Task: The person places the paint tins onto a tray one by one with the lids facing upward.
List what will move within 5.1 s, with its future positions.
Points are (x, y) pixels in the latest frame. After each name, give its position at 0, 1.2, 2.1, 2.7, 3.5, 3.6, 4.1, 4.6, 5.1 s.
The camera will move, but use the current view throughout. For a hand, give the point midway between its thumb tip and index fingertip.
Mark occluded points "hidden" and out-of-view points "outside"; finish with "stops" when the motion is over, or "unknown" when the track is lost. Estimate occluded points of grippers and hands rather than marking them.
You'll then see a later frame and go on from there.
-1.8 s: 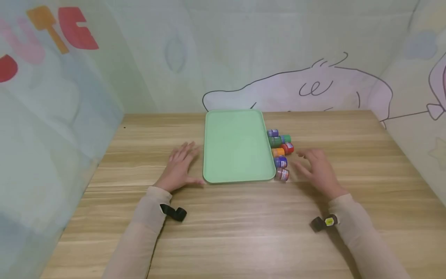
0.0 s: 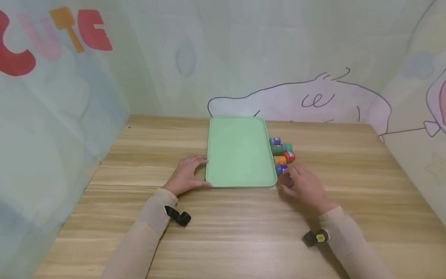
brown paint tin: (285, 181) (264, 174) (255, 175) stops
right hand: (275, 180) (254, 175) (244, 175) (244, 175) (252, 171) (254, 170) (265, 166) (269, 171) (269, 170)

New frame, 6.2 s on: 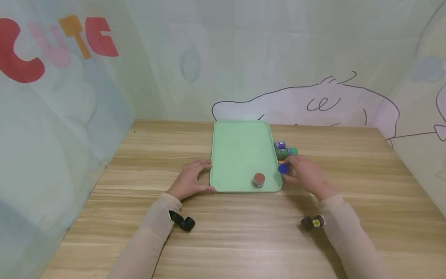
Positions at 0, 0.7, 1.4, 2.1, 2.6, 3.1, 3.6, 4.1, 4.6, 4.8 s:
blue paint tin: (284, 168) (271, 166) (261, 166) stops
right hand: (274, 171) (262, 166) (253, 166) (251, 167) (251, 167) (254, 165) (263, 163) (271, 165) stops

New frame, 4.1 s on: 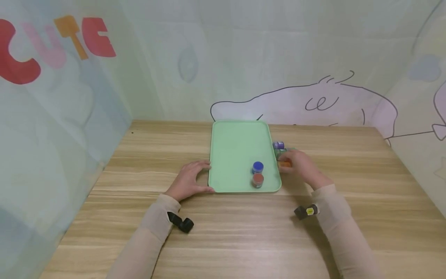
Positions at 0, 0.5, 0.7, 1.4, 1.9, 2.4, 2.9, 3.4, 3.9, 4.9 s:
orange paint tin: (285, 164) (285, 165) (284, 165) (284, 165) (283, 162) (279, 161) (270, 160) (265, 158) (260, 157) (257, 157)
right hand: (269, 165) (271, 167) (271, 167) (274, 164) (272, 164) (268, 164) (260, 161) (255, 159) (251, 158) (248, 157)

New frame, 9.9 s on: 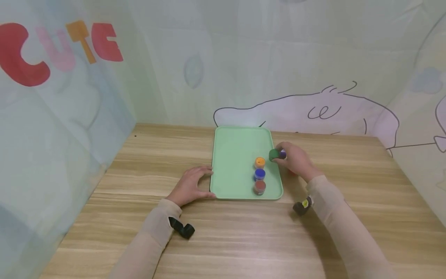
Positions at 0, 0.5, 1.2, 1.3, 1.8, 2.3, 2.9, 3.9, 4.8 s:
dark green paint tin: (275, 155) (271, 154) (264, 152) (263, 152) stops
right hand: (265, 156) (261, 154) (255, 153) (254, 153) (252, 152) (252, 153) (253, 152) (260, 151) (268, 152)

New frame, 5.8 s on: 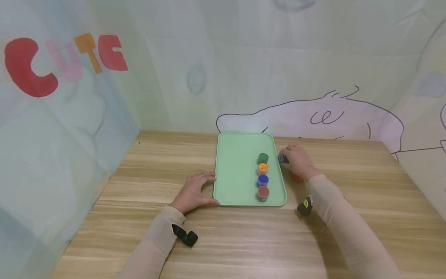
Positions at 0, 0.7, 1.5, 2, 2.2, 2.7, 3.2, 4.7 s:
purple paint tin: (283, 158) (284, 158) (283, 158) (278, 158) (275, 159) (273, 162) stops

